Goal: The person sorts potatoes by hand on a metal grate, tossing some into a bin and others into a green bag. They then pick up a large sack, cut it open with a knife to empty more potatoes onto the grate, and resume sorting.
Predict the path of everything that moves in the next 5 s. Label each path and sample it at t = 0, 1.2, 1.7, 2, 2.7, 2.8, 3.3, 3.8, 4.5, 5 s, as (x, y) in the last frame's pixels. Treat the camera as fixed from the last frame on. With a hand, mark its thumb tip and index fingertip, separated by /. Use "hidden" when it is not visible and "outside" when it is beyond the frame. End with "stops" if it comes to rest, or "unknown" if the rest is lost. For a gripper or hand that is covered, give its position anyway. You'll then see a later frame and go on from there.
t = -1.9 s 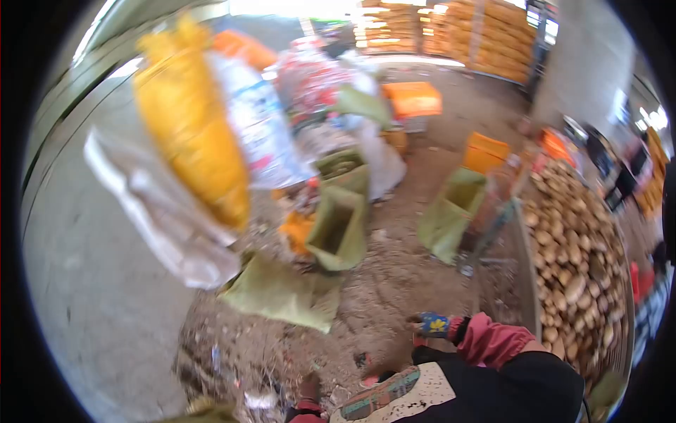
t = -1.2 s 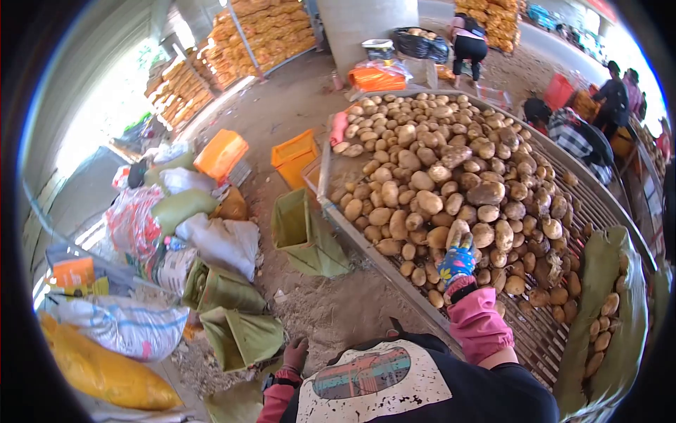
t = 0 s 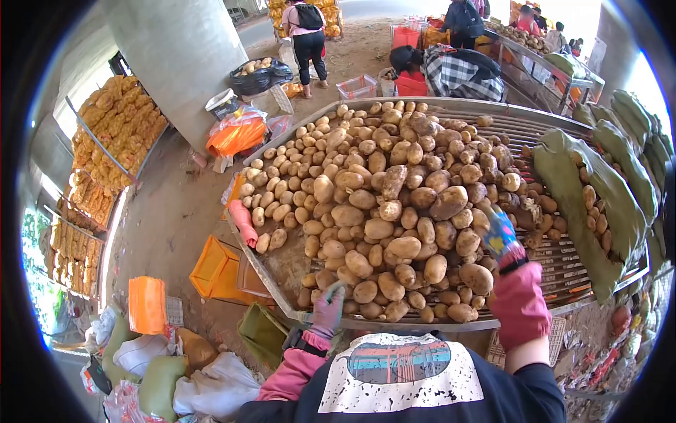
large dark lumpy potato: (449, 202) (487, 215) (472, 232) (461, 244) (458, 252) (457, 251) (450, 252) (454, 249) (476, 239) (464, 231)
small damaged potato: hidden hidden hidden hidden hidden hidden (523, 193) (525, 196) (504, 201) (491, 222)
left hand: (341, 290)/(342, 284) (393, 292)/(393, 285) (469, 231)/(475, 233) (460, 237)/(461, 233) (455, 250)/(456, 244) (453, 250)/(455, 245) (446, 250)/(447, 246) (450, 249)/(453, 242) (471, 248)/(474, 240) (464, 249)/(469, 243)
right hand: (479, 229)/(482, 206) (492, 226)/(498, 203) (474, 259)/(486, 228) (505, 238)/(516, 215) (536, 216)/(545, 201) (537, 210)/(544, 193) (523, 211)/(526, 188) (525, 205)/(529, 190) (513, 220)/(518, 205) (497, 243)/(489, 231)

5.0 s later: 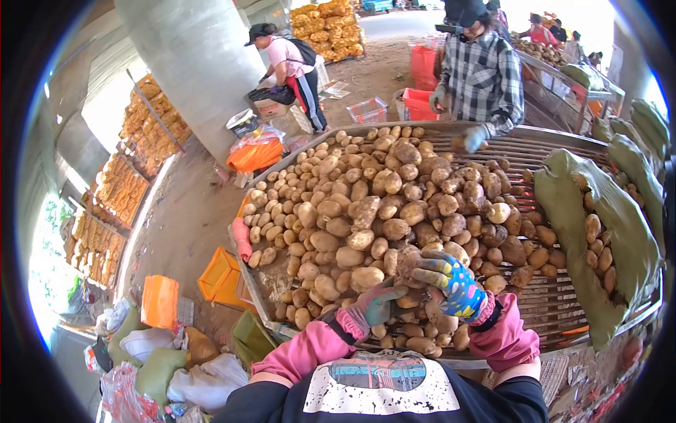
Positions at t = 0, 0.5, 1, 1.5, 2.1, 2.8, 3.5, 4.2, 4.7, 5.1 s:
large dark lumpy potato: (410, 269) (421, 255) (436, 254) (439, 245) (460, 217) (465, 186) (482, 158) (479, 144) stops
small damaged potato: (423, 264) (437, 263) (446, 239) (450, 232) (465, 197) (462, 168) (478, 143) (476, 133) (473, 131) (479, 132)
dark blemished potato: hidden hidden (476, 194) (476, 194) (476, 194) (476, 194) (502, 156) (495, 153) (492, 153) (498, 152)
left hand: (403, 288)/(418, 281) (410, 262)/(429, 264) (424, 258)/(441, 249) (428, 250)/(441, 244) (449, 217)/(459, 213) (456, 186)/(465, 186) (476, 155)/(485, 158) (478, 146)/(479, 146) (477, 150)/(479, 151) (484, 160)/(483, 153)
right hand: (432, 287)/(415, 274) (437, 288)/(428, 265) (492, 254)/(493, 229) (502, 225)/(496, 200) (497, 244)/(501, 222) (495, 244)/(492, 220) (501, 163)/(507, 148) (490, 160)/(500, 146) stops

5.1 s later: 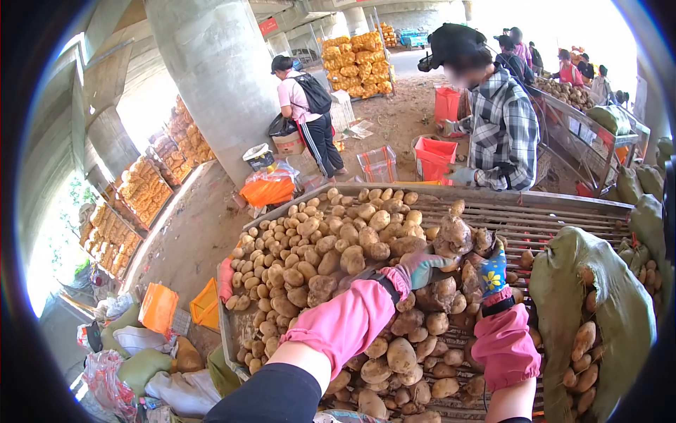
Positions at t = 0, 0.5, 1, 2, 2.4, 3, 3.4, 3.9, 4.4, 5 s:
large dark lumpy potato: (453, 237) (458, 232) (465, 221) hidden hidden hidden hidden hidden hidden hidden
small damaged potato: (452, 222) (458, 218) (463, 208) hidden hidden hidden hidden hidden hidden hidden
dark blemished potato: (483, 241) (485, 238) (491, 226) hidden hidden hidden hidden hidden hidden hidden
rotten potato with pale patches: hidden hidden hidden (443, 270) (451, 284) (486, 268) (482, 274) (486, 259) (498, 243) (449, 180)
left hand: (449, 260)/(454, 248) (453, 257)/(457, 245) (461, 239)/(463, 235) (317, 348)/(319, 336) (293, 361)/(296, 351) (300, 362)/(304, 353) (306, 343)/(306, 331) (344, 320)/(341, 300) (361, 322)/(360, 315) (353, 326)/(348, 321)
right hand: (468, 252)/(486, 233) (472, 250)/(490, 233) (477, 239)/(495, 220) (431, 287)/(455, 274) (449, 279)/(463, 274) (506, 254)/(490, 252) (503, 255)/(489, 250) (509, 245)/(500, 243) (516, 237)/(508, 233) (428, 292)/(428, 281)

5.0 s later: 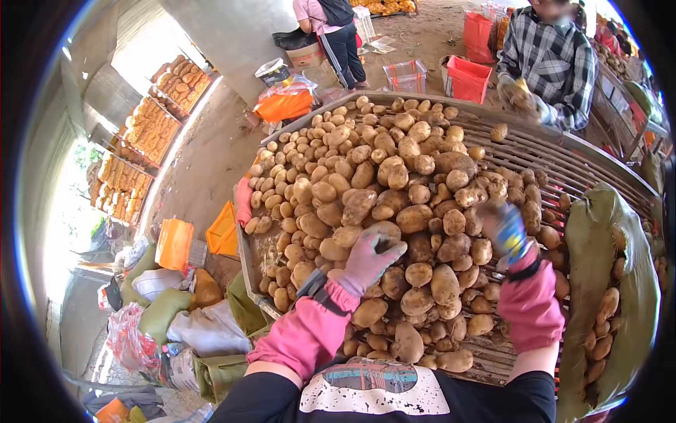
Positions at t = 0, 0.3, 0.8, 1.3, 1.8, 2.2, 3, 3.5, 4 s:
round muddy potato: (454, 247) (454, 247) (454, 247) (454, 247) (454, 247) (454, 247) (467, 250) (488, 235) (490, 220)
left hand: (405, 251)/(397, 244) (409, 270)/(398, 258) (417, 278)/(407, 258) (438, 228)/(437, 212) (437, 230)/(441, 206) (465, 229)/(457, 195) (475, 247)/(475, 222) (494, 250)/(497, 212) (480, 242)/(477, 202)
right hand: (486, 217)/(486, 205) (448, 265)/(445, 250) (464, 259)/(466, 239) (460, 264)/(472, 235) (472, 259)/(491, 235) (476, 251)/(489, 235) (468, 252)/(482, 237) (489, 249)/(503, 231) (507, 237)/(523, 219)

